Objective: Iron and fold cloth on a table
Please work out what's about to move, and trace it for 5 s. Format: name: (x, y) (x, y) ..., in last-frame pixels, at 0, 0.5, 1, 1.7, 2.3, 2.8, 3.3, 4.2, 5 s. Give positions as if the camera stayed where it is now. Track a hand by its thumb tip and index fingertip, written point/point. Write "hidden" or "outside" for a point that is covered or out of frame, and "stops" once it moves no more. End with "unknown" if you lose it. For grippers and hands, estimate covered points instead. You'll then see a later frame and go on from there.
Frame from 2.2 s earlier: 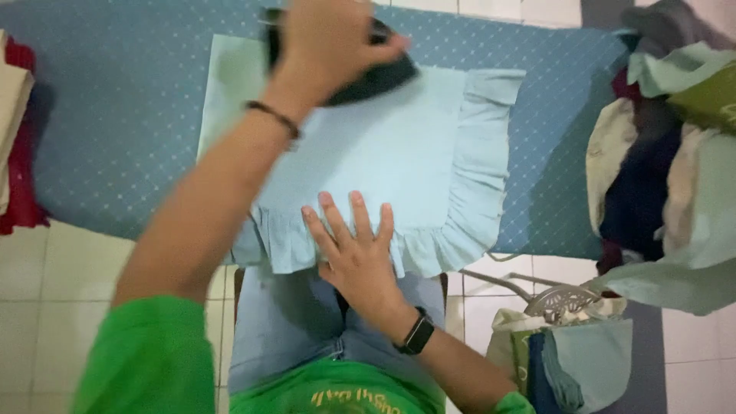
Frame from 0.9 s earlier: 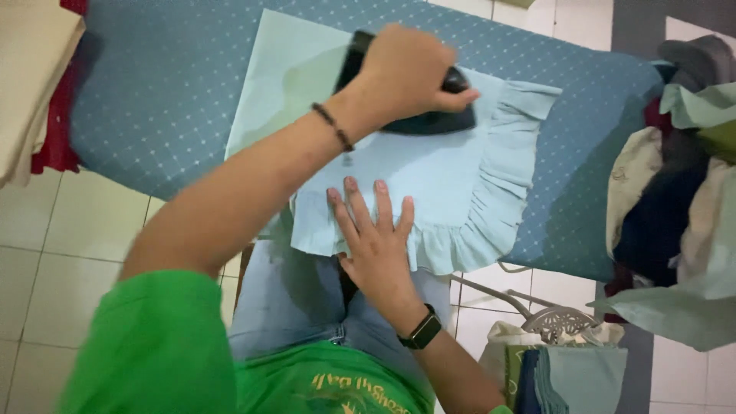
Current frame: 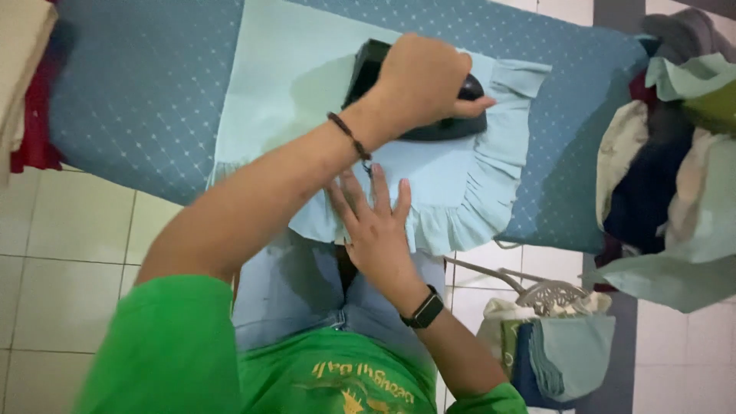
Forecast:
black clothes iron: (414, 94) (229, 73) (415, 113) (289, 111) (283, 123) (352, 135) (282, 116) (354, 103) (410, 106)
left hand: (492, 102)/(435, 92) (299, 60)/(232, 60) (486, 121)/(429, 107) (358, 118)/(295, 107) (347, 131)/(288, 119) (416, 157)/(358, 134) (347, 122)/(283, 111) (420, 104)/(367, 86) (481, 112)/(425, 95)
right hand: (352, 233)/(328, 180) (362, 237)/(338, 186) (393, 246)/(393, 193) (405, 244)/(422, 202) (419, 241)/(432, 209) (417, 243)/(430, 213) (415, 245)/(430, 217) (415, 243)/(429, 217) (405, 250)/(423, 222)

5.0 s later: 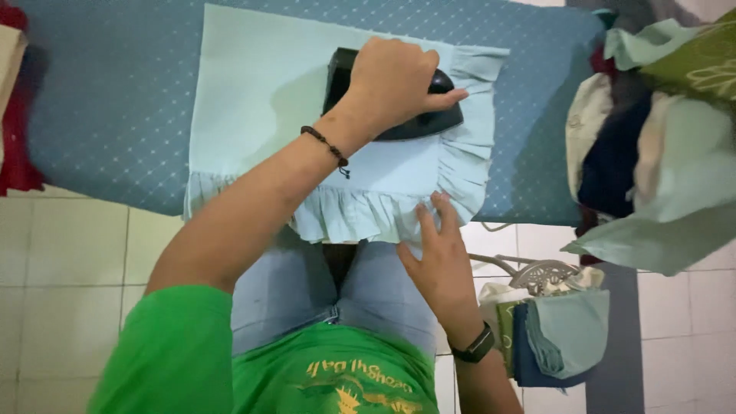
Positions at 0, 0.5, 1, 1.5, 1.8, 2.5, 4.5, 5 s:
black clothes iron: (392, 97) (229, 59) (358, 75) (251, 58) (236, 63) (228, 46) hidden (357, 68)
left hand: (462, 96)/(405, 85) (299, 42)/(236, 43) (422, 60)/(361, 61) (314, 45)/(256, 39) (308, 42)/(242, 47) (289, 23)/(223, 24) unknown
right hand: (401, 242)/(417, 212) (404, 197)/(428, 181) (412, 186)/(406, 199) (383, 199)/(400, 186) (381, 198)/(398, 191) (434, 150)/(455, 116) (421, 142)/(447, 103) (423, 138)/(445, 99)

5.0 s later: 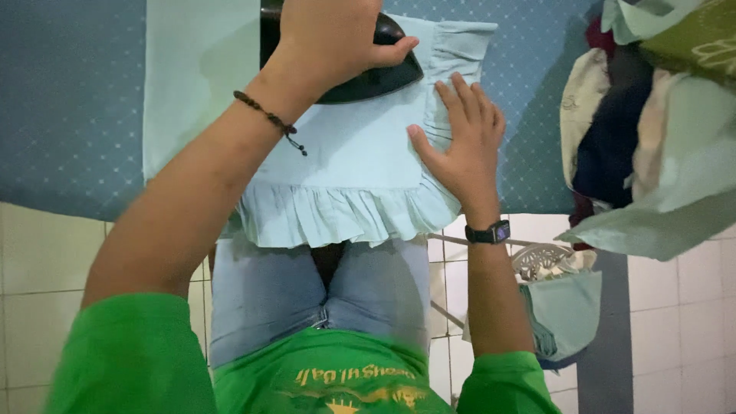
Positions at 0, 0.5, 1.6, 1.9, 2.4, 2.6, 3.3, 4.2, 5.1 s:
black clothes iron: (338, 53) (154, 49) (227, 94) (353, 109) (213, 115) (322, 128) (151, 94) (205, 79) (316, 53)
left hand: (408, 42)/(354, 12) (293, 37)/(236, 7) (311, 82)/(231, 89) (420, 112)/(369, 105) (277, 128)/(223, 111) (390, 145)/(338, 127) (223, 77)/(140, 86) (275, 45)/(211, 49) (400, 39)/(337, 34)
right hand: (412, 128)/(435, 84) (397, 137)/(432, 82) (446, 115)/(452, 83) (462, 111)/(452, 83) (451, 104)/(443, 78) (452, 104)/(443, 80) (448, 102)/(448, 81) (462, 99)/(462, 82) (462, 112)/(461, 95)

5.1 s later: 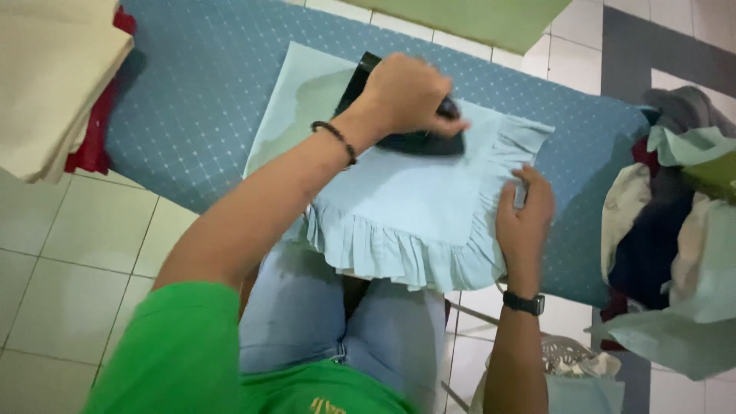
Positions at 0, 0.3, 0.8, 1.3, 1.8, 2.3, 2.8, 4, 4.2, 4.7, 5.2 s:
black clothes iron: (401, 112) (405, 124) (256, 77) (404, 90) (273, 66) (381, 141) (303, 152) (370, 190) (341, 175) (315, 164) (319, 160)
left hand: (473, 116)/(423, 101) (464, 136)/(416, 110) (318, 66)/(261, 57) (464, 93)/(418, 73) (327, 68)/(274, 57) (444, 154)/(389, 138) (356, 168)/(306, 144) (414, 215)/(379, 180) (389, 200)/(353, 165) (367, 180)/(326, 152) (370, 180)/(332, 141)
right hand: (513, 184)/(515, 171) (510, 183)/(512, 170) (500, 184)/(510, 169) (490, 186)/(507, 169) (491, 182)/(509, 164) (487, 178)/(500, 165) (489, 177)/(507, 166) (320, 258)/(317, 231) (311, 265)/(313, 234) (358, 286)/(358, 263) (394, 268)/(412, 235)

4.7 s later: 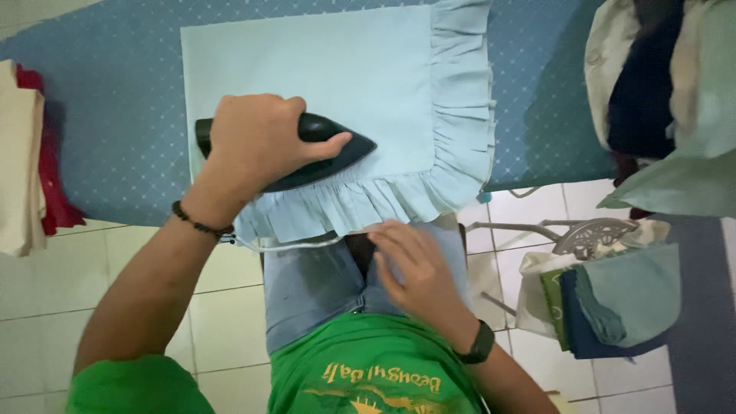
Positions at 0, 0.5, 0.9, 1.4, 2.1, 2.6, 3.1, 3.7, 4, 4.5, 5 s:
black clothes iron: (285, 149) (285, 145) (235, 137) (262, 132) (293, 127) (362, 130) (254, 125) (376, 102) (274, 109) (327, 97) (266, 83)
left hand: (346, 145)/(293, 131) (346, 144)/(290, 118) (293, 129)/(235, 119) (321, 123)/(266, 114) (348, 134)/(303, 115) (419, 150)/(375, 123) (312, 122)/(267, 115) (444, 92)/(383, 91) (339, 91)/(279, 95) (392, 88)/(342, 74) (327, 69)/(277, 54)
right hand: (377, 257)/(369, 235) (409, 226)/(415, 186) (403, 217)/(417, 180) (428, 118)/(434, 108) (460, 100)/(449, 93) (473, 86)/(455, 89) (489, 73)/(466, 80) (505, 70)/(472, 75) (501, 71)/(474, 74) (479, 74)/(469, 71) (442, 96)/(466, 68)

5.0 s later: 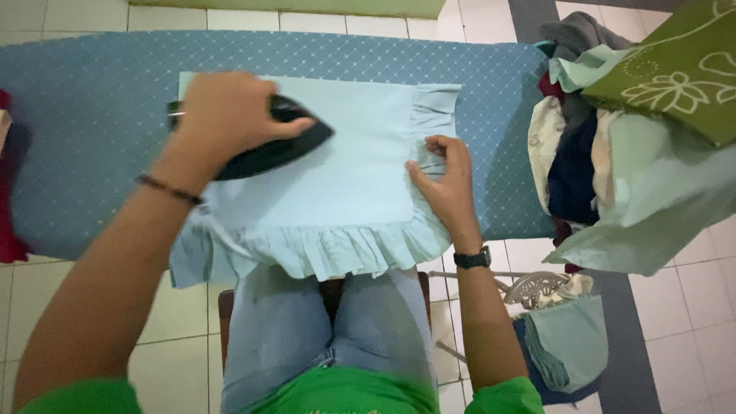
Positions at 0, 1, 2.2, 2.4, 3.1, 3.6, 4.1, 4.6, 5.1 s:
black clothes iron: (252, 136) (324, 111) (272, 103) (215, 92) (340, 87) (219, 87) (324, 105) (207, 107) (344, 116)
left hand: (311, 131)/(264, 112) (357, 126)/(341, 88) (323, 104)/(279, 80) (272, 83)/(212, 67) (394, 88)/(354, 62) (278, 85)/(221, 68) (377, 106)/(340, 91) (265, 105)/(208, 97) (397, 117)/(349, 103)
right hand: (407, 162)/(427, 142) (396, 157)/(416, 135) (401, 165)/(422, 136) (403, 163)/(421, 137) (409, 160)/(417, 142) (415, 147)/(420, 137) (429, 151)/(427, 147) (425, 147)/(420, 144) (421, 152)/(423, 155)

